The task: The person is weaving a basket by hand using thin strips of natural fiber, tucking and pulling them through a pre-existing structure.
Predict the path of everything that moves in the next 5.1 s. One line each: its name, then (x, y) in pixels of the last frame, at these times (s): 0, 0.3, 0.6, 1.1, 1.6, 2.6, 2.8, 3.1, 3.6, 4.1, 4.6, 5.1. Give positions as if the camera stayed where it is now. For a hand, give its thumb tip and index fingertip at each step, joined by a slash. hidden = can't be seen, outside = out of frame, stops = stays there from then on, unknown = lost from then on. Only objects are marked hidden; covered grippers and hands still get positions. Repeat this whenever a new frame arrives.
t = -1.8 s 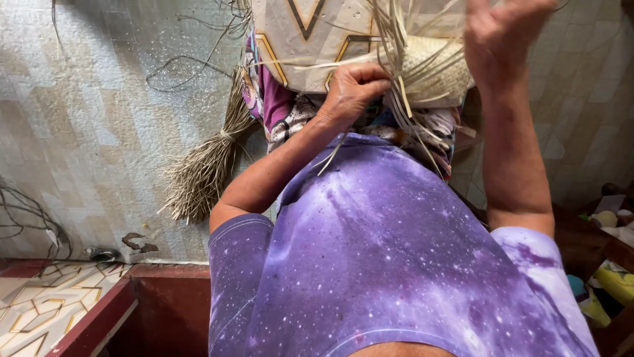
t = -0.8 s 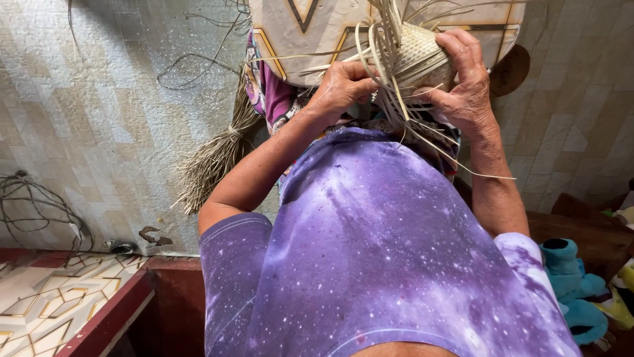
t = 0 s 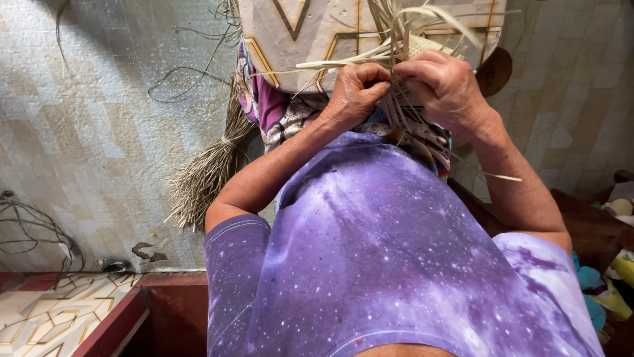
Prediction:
right hand: (406, 76)/(397, 68) (393, 74)/(390, 66) (387, 64)/(391, 68) (399, 94)/(401, 95) (399, 101)/(399, 99) (471, 69)/(468, 49) (418, 89)/(414, 84) (404, 83)/(406, 69) (395, 80)/(395, 79) (396, 61)/(393, 67) (401, 71)/(394, 71) (396, 68)/(396, 72)

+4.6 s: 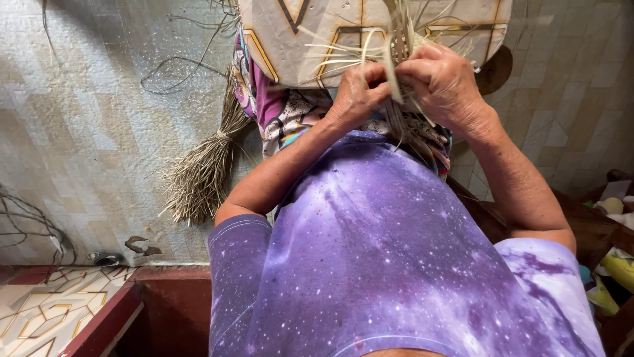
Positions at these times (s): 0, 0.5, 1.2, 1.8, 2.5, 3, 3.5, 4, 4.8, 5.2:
partly woven straw basket: (416, 65) (417, 67) (428, 69) (417, 73) (420, 74) (418, 72) (427, 68) (418, 40) (415, 44) (413, 47)
left hand: (392, 85)/(393, 88) (396, 80)/(393, 86) (400, 84)/(391, 95) (397, 87)/(389, 97) (398, 86)/(403, 81) (400, 85)/(391, 92) (408, 80)/(401, 83) (403, 57)/(392, 54) (388, 58)/(387, 51) (388, 50)/(378, 62)
right hand: (405, 71)/(397, 71) (400, 69)/(400, 73) (405, 92)/(405, 87) (413, 74)/(412, 68) (408, 77)/(408, 70) (402, 72)/(407, 74) (410, 99)/(408, 100) (404, 68)/(393, 58) (390, 59)/(395, 54) (393, 78)/(408, 24)

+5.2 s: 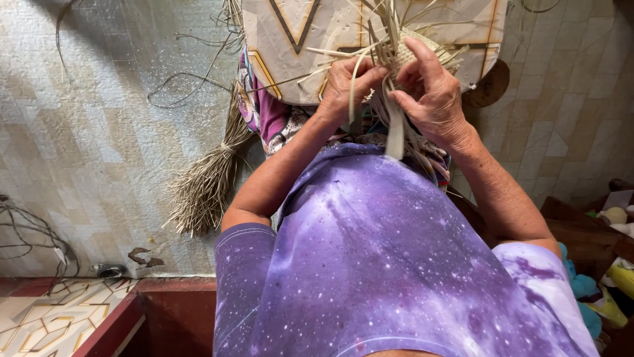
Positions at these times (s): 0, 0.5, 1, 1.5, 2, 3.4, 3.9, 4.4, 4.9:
partly woven straw basket: (408, 65) (407, 66) (414, 71) (414, 71) (414, 73) (414, 70) (419, 73) stops
left hand: (384, 68)/(375, 79) (381, 90)/(379, 89) (389, 97)/(391, 93) (395, 96)/(395, 100) (391, 103)/(395, 99) (388, 99)/(395, 97) (387, 104)/(398, 103) (398, 91)/(398, 92) (393, 91)/(396, 90)
right hand: (390, 94)/(403, 45) (400, 86)/(414, 44) (432, 68)/(430, 69) (403, 119)/(403, 98) (427, 99)/(432, 92) (389, 101)/(392, 105) (398, 109)/(401, 111) (391, 107)/(399, 108) (403, 80)/(402, 82)

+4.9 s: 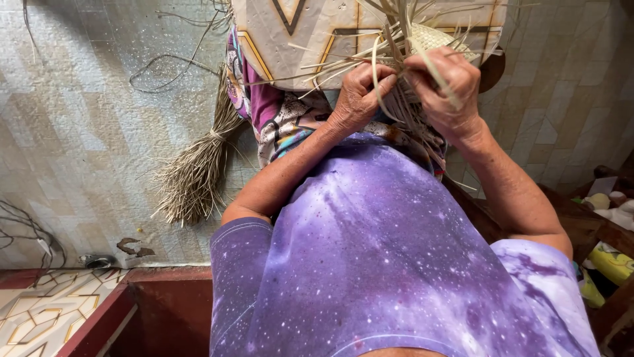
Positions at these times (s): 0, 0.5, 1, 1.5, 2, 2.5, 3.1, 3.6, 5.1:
partly woven straw basket: (422, 61) (417, 60) (415, 60) (422, 56) (417, 66) (419, 71) (420, 67) (416, 66) (411, 70)
left hand: (394, 78)/(396, 78) (385, 79)/(386, 88) (388, 76)/(388, 84) (391, 75)/(392, 78) (390, 75)/(394, 72) (402, 76)/(401, 77) (391, 74)/(393, 78) (395, 77)/(395, 75) (391, 80)/(388, 83)
right hand: (405, 67)/(405, 69) (438, 67)/(431, 61) (400, 71)/(399, 66) (399, 78)/(399, 74) (399, 71)/(393, 66) (405, 78)/(399, 73) (397, 86)/(395, 82) (397, 88)/(393, 86) (395, 66)/(398, 69)

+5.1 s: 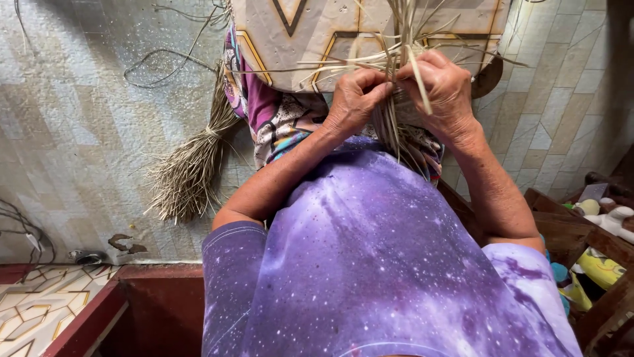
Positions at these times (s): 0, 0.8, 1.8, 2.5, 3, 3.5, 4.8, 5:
partly woven straw basket: (412, 77) (415, 80) (421, 88) (420, 96) (406, 91) (418, 90) (419, 73) (417, 73)
left hand: (391, 86)/(389, 89) (400, 86)/(392, 82) (394, 88)/(395, 85) (404, 97)/(392, 103) (387, 98)/(382, 99) (386, 101)/(384, 107) (387, 91)/(394, 93) (384, 91)/(393, 94)
right hand: (396, 73)/(399, 77) (407, 101)/(402, 93) (404, 96)/(398, 87) (400, 112)/(405, 82) (405, 108)/(419, 73) (430, 107)/(461, 64) (404, 84)/(406, 77) (407, 85)/(400, 73)

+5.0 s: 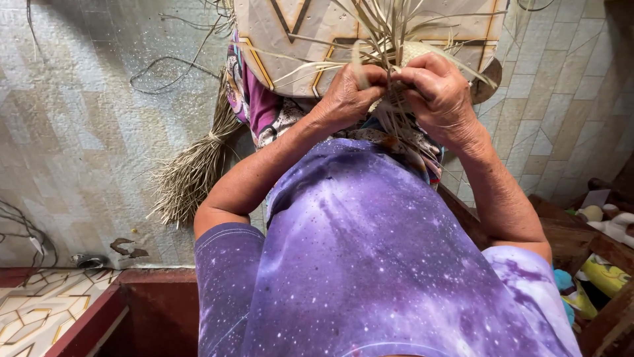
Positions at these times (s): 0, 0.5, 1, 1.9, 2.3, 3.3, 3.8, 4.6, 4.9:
partly woven straw basket: (414, 73) (408, 78) (410, 80) (416, 90) (412, 98) (408, 100) (404, 99) stops
left hand: (382, 91)/(391, 94) (390, 92)/(396, 98) (385, 101)/(393, 101) (396, 105)/(394, 107) (393, 102)/(392, 102) (391, 104)/(381, 104) (385, 100)/(383, 102) (380, 102)/(370, 109) (383, 101)/(381, 102)
right hand: (404, 84)/(397, 72) (391, 81)/(389, 82) (391, 75)/(392, 84) (393, 116)/(391, 112) (400, 99)/(406, 82) (396, 109)/(403, 94) (388, 101)/(386, 103) (398, 77)/(398, 77) (384, 98)/(384, 92)

